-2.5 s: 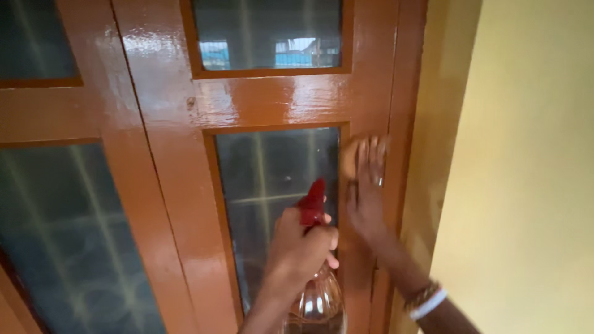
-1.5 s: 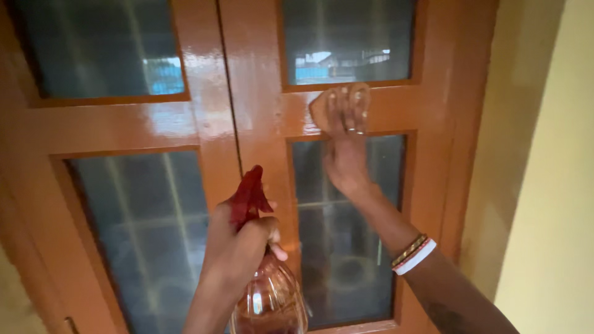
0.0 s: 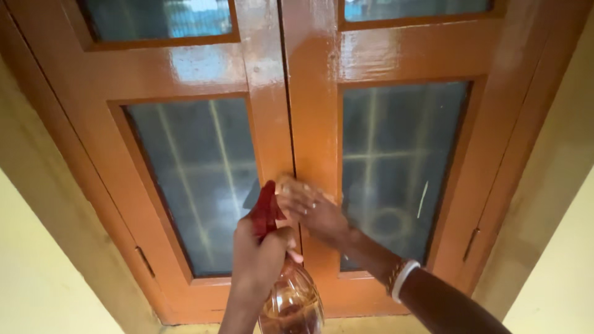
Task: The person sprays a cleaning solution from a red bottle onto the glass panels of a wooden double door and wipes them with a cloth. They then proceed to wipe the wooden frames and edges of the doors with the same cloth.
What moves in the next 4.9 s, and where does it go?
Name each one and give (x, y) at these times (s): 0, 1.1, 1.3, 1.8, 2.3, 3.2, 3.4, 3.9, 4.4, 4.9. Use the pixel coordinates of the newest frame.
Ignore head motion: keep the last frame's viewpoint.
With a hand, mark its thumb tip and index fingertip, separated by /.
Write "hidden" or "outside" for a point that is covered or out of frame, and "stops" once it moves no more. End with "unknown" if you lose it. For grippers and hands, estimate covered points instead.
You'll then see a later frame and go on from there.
clear spray bottle with red nozzle: (283, 274) (242, 324) (248, 330) (249, 306) (255, 307) (235, 310) hidden hidden hidden hidden
orange-brown cloth: (291, 193) (289, 223) (294, 255) (302, 268) (310, 262) (313, 122) (314, 57) (287, 5) outside outside
left hand: (286, 230)/(294, 204) (249, 283)/(242, 259) (253, 295)/(238, 273) (261, 288)/(234, 291) (280, 295)/(230, 287) (278, 158)/(244, 114) (266, 78)/(246, 35) (281, 66)/(265, 29) (282, 68)/(264, 29) (235, 12)/outside
right hand: (298, 217)/(280, 205) (300, 241)/(274, 228) (311, 275)/(284, 262) (315, 290)/(291, 276) (321, 289)/(298, 272) (331, 160)/(301, 116) (336, 102)/(298, 50) (311, 41)/outside (277, 5)/outside outside

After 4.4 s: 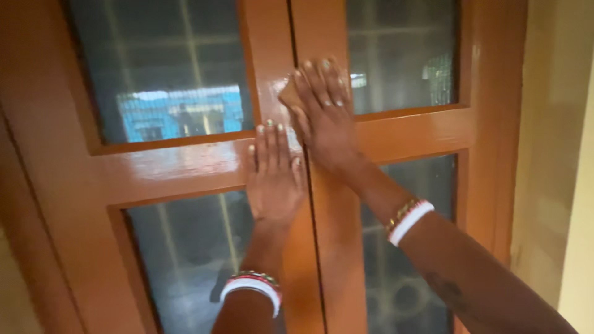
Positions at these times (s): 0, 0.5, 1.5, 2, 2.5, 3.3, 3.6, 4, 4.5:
orange-brown cloth: (306, 88) (300, 46) (274, 87) (270, 60) (290, 116) (292, 195) (305, 85) (304, 100) (308, 26)
left hand: (296, 159)/(277, 127) (256, 115)/(237, 80) (254, 122)/(228, 77) (258, 123)/(227, 77) (258, 121)/(230, 77) (260, 124)/(234, 78) (265, 126)/(264, 89) stops
right hand: (294, 108)/(298, 71) (288, 78)/(285, 42) (271, 121)/(259, 85) (269, 82)/(258, 44) (287, 148)/(268, 113) (302, 224)/(283, 194) (311, 116)/(301, 72) (310, 127)/(297, 84) (305, 54)/(299, 8)

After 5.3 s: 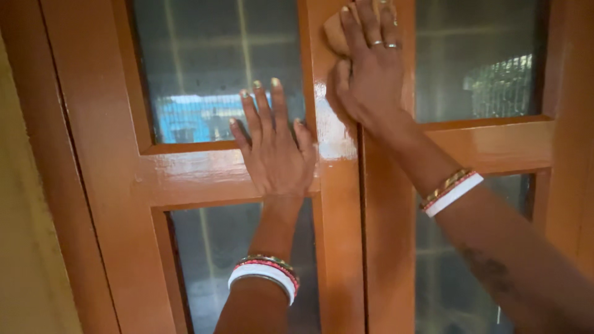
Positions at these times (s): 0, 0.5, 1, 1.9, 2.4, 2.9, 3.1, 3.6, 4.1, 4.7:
orange-brown cloth: (355, 28) (342, 150) (330, 66) (375, 48) (368, 117) (372, 176) (371, 90) (375, 75) (372, 163) (360, 125)
left hand: (297, 125)/(273, 86) (302, 159)/(297, 120) (302, 162)/(294, 123) (301, 165)/(295, 125) (315, 149)/(303, 110) (327, 136)/(316, 97) stops
right hand: (346, 59)/(345, 11) (348, 191)/(328, 148) (333, 101)/(316, 53) (379, 85)/(359, 38) (376, 151)/(361, 103) (380, 208)/(361, 166) (376, 126)/(367, 81) (372, 107)/(373, 60) (377, 195)/(360, 155) (361, 160)/(348, 118)

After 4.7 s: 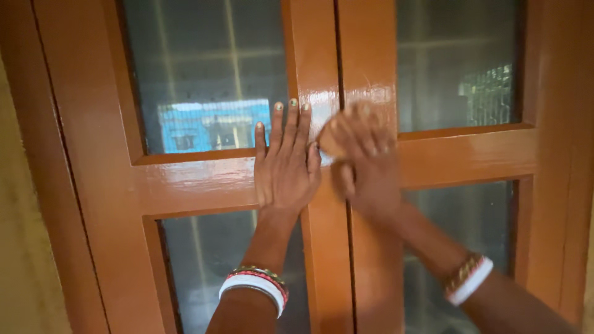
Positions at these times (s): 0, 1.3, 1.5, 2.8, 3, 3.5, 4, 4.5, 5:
orange-brown cloth: (347, 133) (324, 124) (313, 87) (316, 115) (319, 158) (319, 115) (320, 167) (316, 114) (321, 171)
left hand: (312, 146)/(304, 107) (347, 142)/(323, 102) (333, 101)/(314, 61) (339, 130)/(326, 96) (342, 172)/(329, 140) (338, 130)/(323, 96) (338, 177)/(323, 144) (338, 127)/(324, 94) (341, 185)/(335, 153)
right hand: (349, 167)/(335, 126) (359, 130)/(364, 93) (358, 132)/(363, 94) (357, 134)/(364, 91) (358, 134)/(364, 90) (359, 133)/(364, 92) (356, 133)/(364, 90) (358, 133)/(362, 92) (361, 131)/(363, 92)

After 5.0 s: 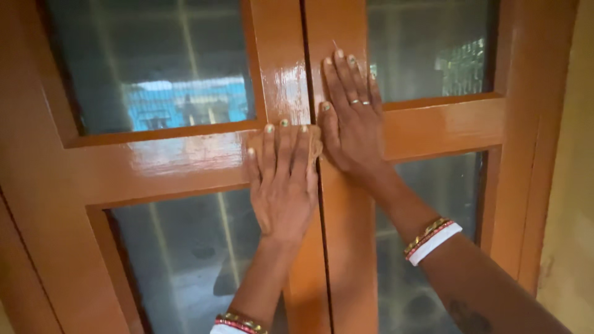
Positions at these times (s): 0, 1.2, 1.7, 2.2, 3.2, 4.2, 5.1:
orange-brown cloth: (288, 150) (292, 163) (292, 166) (286, 114) (286, 121) (288, 131) (294, 165)
left hand: (310, 164)/(302, 130) (315, 176)/(302, 143) (314, 174)/(304, 141) (310, 125)/(294, 91) (309, 134)/(296, 99) (311, 148)/(296, 112) (317, 176)/(304, 141)
right hand: (328, 105)/(329, 61) (332, 107)/(329, 67) (332, 145)/(331, 107) stops

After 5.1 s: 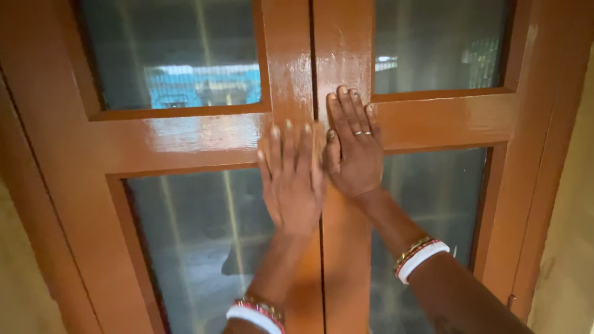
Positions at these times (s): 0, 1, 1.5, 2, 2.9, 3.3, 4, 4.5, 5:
orange-brown cloth: (294, 148) (296, 168) (291, 88) (291, 94) (346, 136) (340, 123) (346, 144) (333, 102) (331, 109)
left hand: (315, 160)/(304, 125) (314, 185)/(309, 151) (315, 97)/(301, 62) (312, 110)/(301, 72) (364, 155)/(361, 117) (360, 138)/(355, 100) (361, 158)/(368, 122) (352, 121)/(350, 81) (349, 126)/(351, 87)
right hand: (334, 133)/(333, 97) (334, 133)/(331, 95) (336, 133)/(333, 95) (379, 121)/(370, 88) (404, 121)/(404, 87) stops

